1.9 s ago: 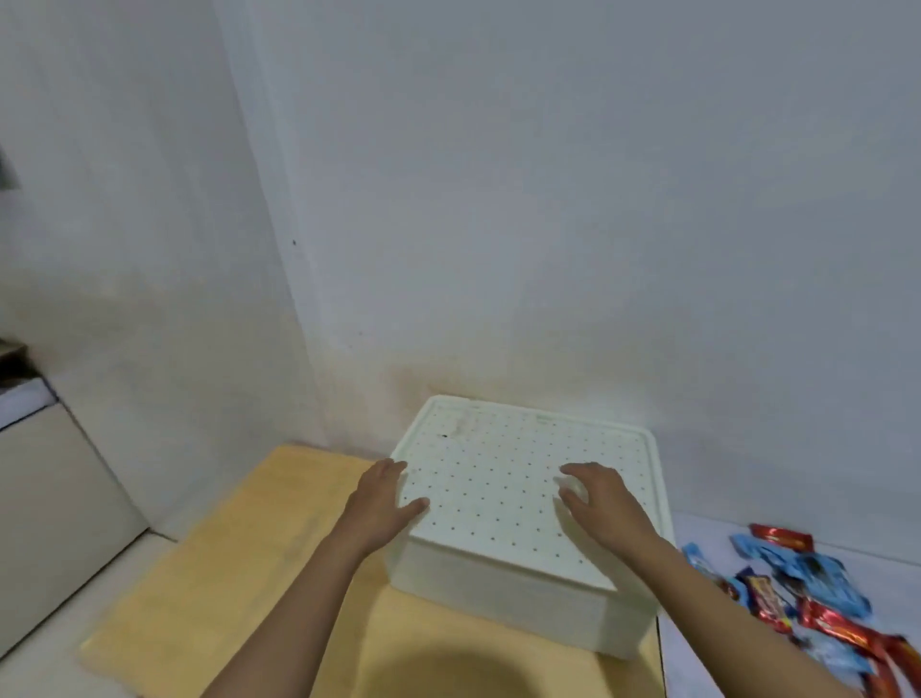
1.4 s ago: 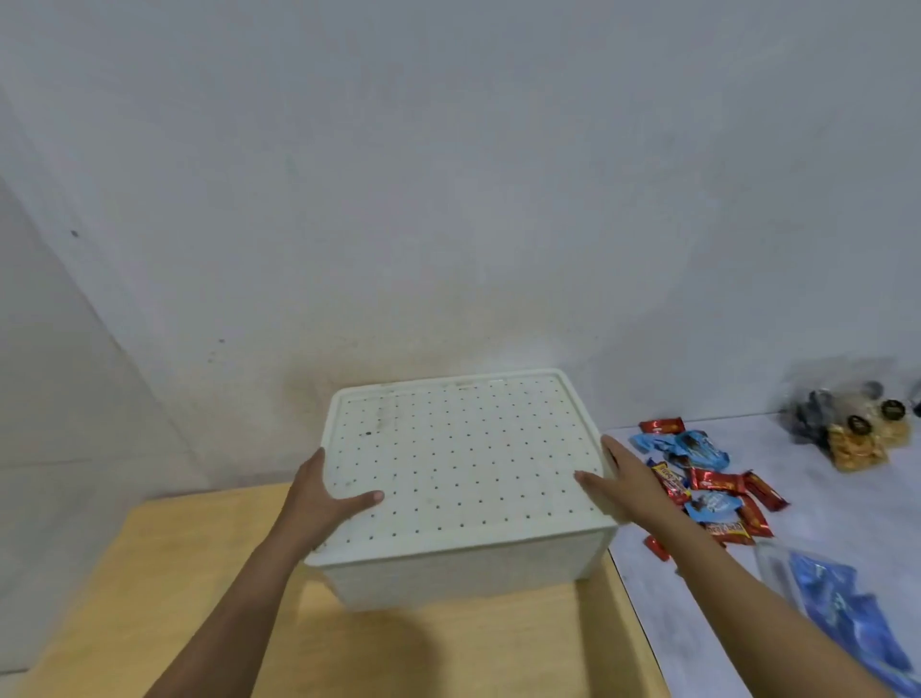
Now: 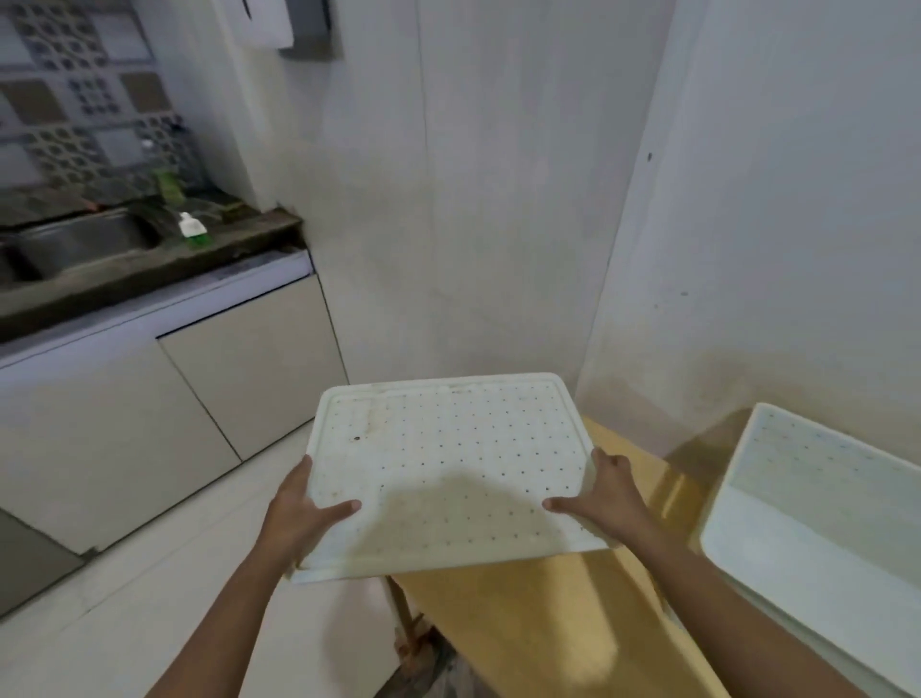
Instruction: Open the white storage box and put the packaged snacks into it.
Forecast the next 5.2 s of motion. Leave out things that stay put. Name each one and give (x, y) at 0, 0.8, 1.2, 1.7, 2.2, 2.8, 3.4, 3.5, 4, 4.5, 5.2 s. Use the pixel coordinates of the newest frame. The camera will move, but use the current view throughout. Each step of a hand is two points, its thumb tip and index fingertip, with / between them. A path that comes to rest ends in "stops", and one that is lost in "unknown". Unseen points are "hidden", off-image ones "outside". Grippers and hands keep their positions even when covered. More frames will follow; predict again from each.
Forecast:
white perforated lid: (449, 472) (509, 524) (509, 521) (509, 504) (525, 490) stops
left hand: (362, 507)/(307, 457) (430, 539)/(391, 497) (428, 536)/(390, 494) (486, 544)/(444, 496) outside unknown
right hand: (541, 503)/(592, 452) (578, 558)/(632, 514) (582, 555)/(630, 530) (646, 599)/(641, 551) outside unknown

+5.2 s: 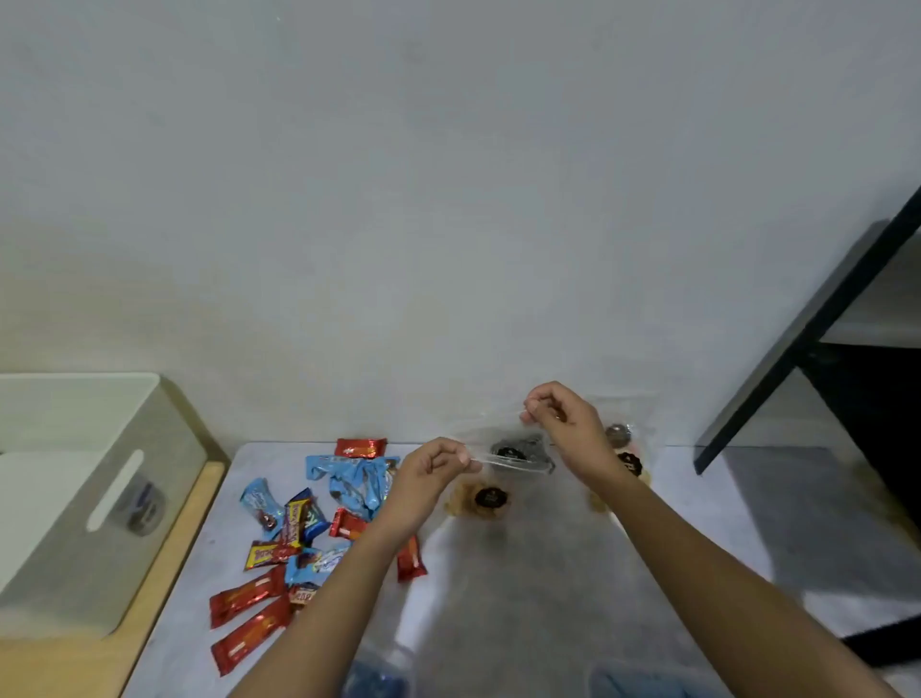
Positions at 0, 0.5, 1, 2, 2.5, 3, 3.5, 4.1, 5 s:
clear bag of orange snacks: (482, 494) (98, 546) outside (96, 476) (94, 476) (10, 535) stops
clear bag of dark snacks: (518, 452) (274, 486) (25, 418) (163, 435) stops
left hand: (466, 460)/(469, 461) (106, 444)/(101, 448) outside (86, 427)/(81, 425) (57, 412)/(71, 410) (140, 497)/(140, 496) (475, 632)/(475, 605) (596, 500)/(594, 473) (614, 433)/(608, 400)
right hand: (530, 403)/(526, 409) (242, 391)/(221, 403) outside (132, 385)/(134, 389) (134, 401)/(142, 390) (270, 560)/(281, 535) outside (725, 546)/(710, 531) (672, 415)/(645, 399)

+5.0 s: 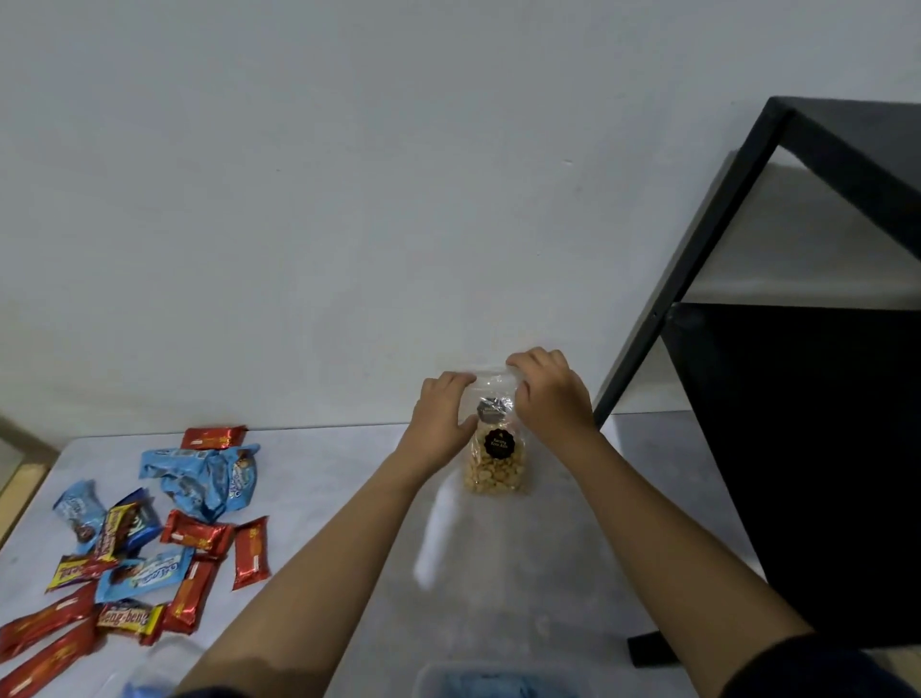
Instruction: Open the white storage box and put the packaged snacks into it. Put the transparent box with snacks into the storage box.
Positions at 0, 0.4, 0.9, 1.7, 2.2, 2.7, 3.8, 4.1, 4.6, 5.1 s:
clear bag of pale yellow snacks: (495, 458) (494, 462) (417, 507) outside outside outside outside outside outside outside
clear bag of pastel sweets: (492, 412) (491, 415) (461, 447) outside outside outside outside outside outside outside
left hand: (475, 411)/(472, 373) (468, 397)/(473, 396) (389, 471)/(395, 475) unknown
right hand: (534, 389)/(511, 371) (527, 376)/(519, 379) (473, 411)/(471, 416) outside outside outside outside outside outside outside

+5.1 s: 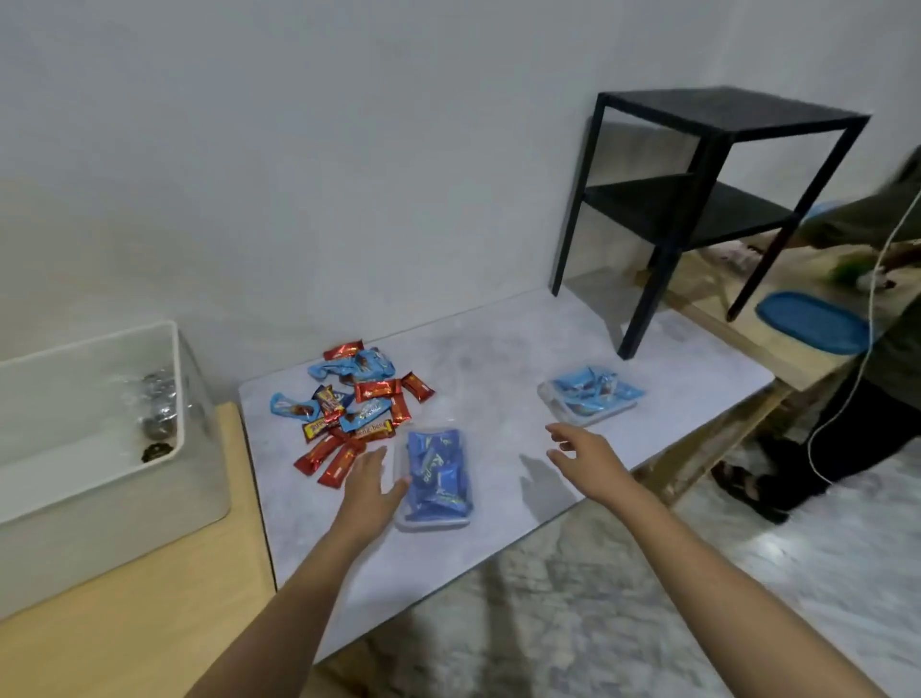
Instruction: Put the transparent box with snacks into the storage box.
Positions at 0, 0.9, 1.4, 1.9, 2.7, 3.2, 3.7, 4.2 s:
clear box of dark blue packets: (435, 476) (459, 416) (467, 420) (482, 450) (458, 410) (203, 378) outside (54, 517)
clear box of light blue packets: (590, 394) (581, 376) (519, 369) (477, 403) (436, 361) (173, 320) outside (35, 463)
left hand: (410, 475)/(385, 445) (487, 438)/(431, 405) (480, 443)/(429, 408) (444, 414)/(424, 405) (422, 385)/(397, 350) (108, 355)/(82, 308) outside outside
right hand: (550, 451)/(547, 426) (581, 390)/(615, 371) (550, 377)/(551, 350) (514, 397)/(505, 366) (475, 356)/(459, 321) (203, 316)/(191, 264) outside (36, 469)/(50, 410)

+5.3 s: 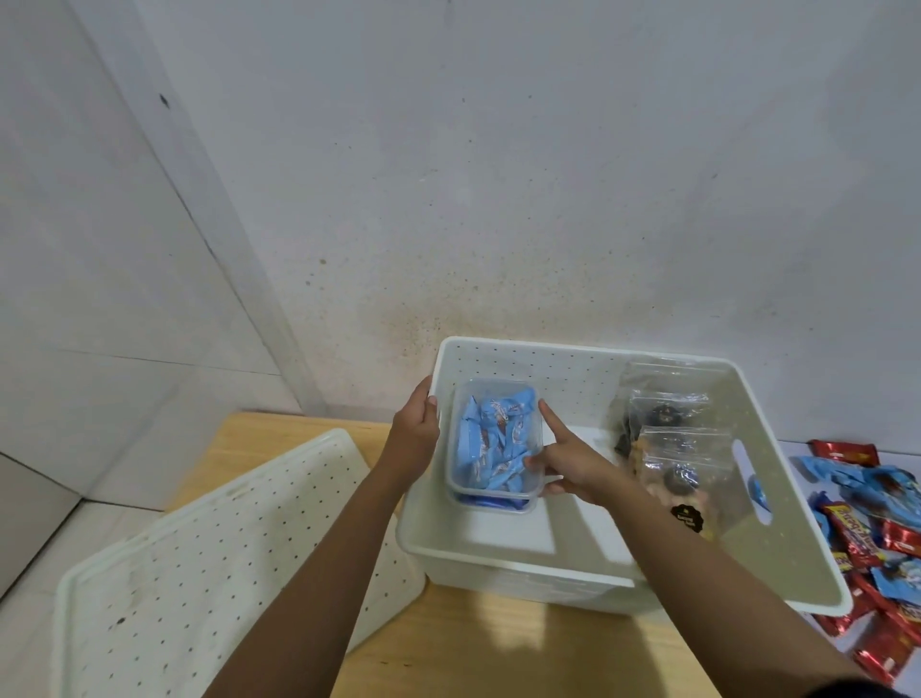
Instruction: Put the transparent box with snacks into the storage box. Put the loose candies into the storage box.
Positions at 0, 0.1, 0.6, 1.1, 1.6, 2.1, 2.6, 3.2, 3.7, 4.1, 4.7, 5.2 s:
clear box of dark blue packets: (494, 498) (480, 498) (481, 473) stops
clear box of light blue packets: (495, 439) (486, 439) (471, 435) stops
handful of mostly red wrapped candies: (849, 568) (849, 568) (849, 568) (849, 568) (849, 568) (803, 508) (788, 490) (797, 515) (822, 522) (909, 477) (553, 460) (555, 526)
handful of red and blue wrapped candies: (895, 525) (895, 525) (895, 525) (895, 525) (895, 525) (899, 504) (874, 489) (880, 515) (912, 518) outside (658, 448) (632, 543)
left hand: (433, 393)/(443, 374) (432, 392)/(442, 373) (442, 396)/(438, 372) (914, 400)/(894, 354) outside/(865, 597) (857, 538)/(814, 479) (852, 513)/(814, 463) (851, 526)/(838, 486) (880, 516)/(887, 487) outside (599, 465)/(596, 428) (620, 490)/(581, 443)
right hand: (531, 462)/(539, 403) (516, 458)/(528, 400) (545, 463)/(557, 401) outside outside (904, 544)/(897, 472) (880, 514)/(864, 460) (897, 507)/(883, 485) outside outside (677, 466)/(689, 439) (673, 477)/(675, 417)

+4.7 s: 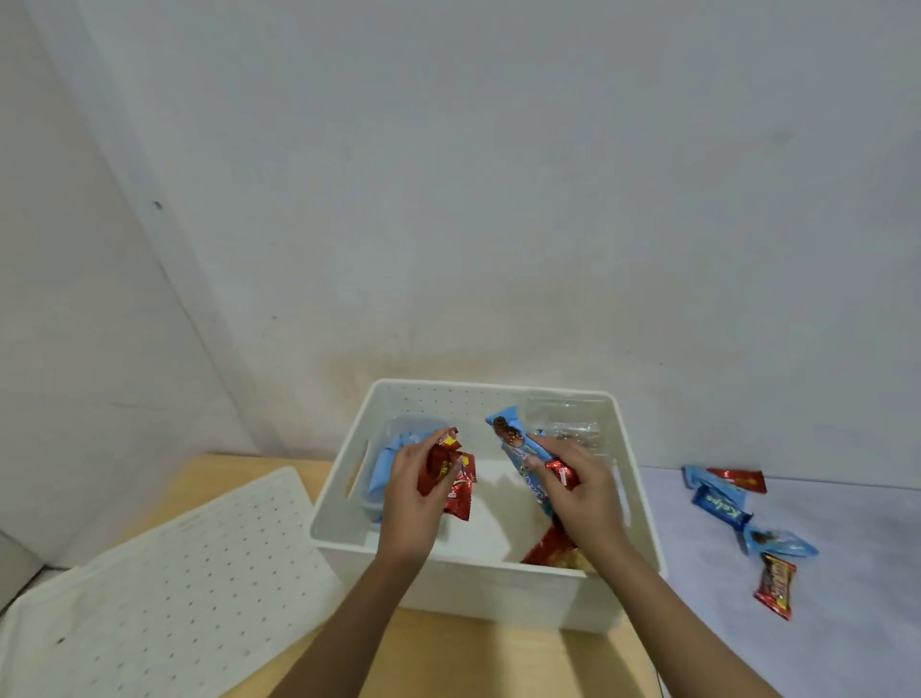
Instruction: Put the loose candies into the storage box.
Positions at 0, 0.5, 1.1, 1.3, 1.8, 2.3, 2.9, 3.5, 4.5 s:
handful of mostly red wrapped candies: (449, 472) (459, 540) stops
handful of red and blue wrapped candies: (537, 461) (524, 547) stops
light blue and red-yellow candy pair: (777, 566) (777, 566) (777, 566) (777, 566) (724, 542) (664, 516) (679, 517) (709, 416) (472, 511)
bunch of blue candies with a red one: (722, 491) (722, 491) (722, 491) (722, 491) (709, 487) (706, 499) (729, 529) (762, 438) (488, 542)
left hand: (461, 461)/(453, 429) (486, 485)/(465, 453) (804, 533)/(785, 500) (844, 648)/(813, 587) (761, 590)/(740, 555) (686, 543)/(668, 509) (692, 530)/(676, 490) (720, 419)/(698, 375) (484, 478)/(465, 450)
right hand: (524, 462)/(524, 436) (528, 474)/(532, 427) (825, 521)/(812, 491) (837, 529)/(821, 500) (721, 502)/(699, 483) (714, 509)/(705, 493) (732, 544)/(726, 508) (747, 445)/(759, 407) (525, 475)/(529, 432)

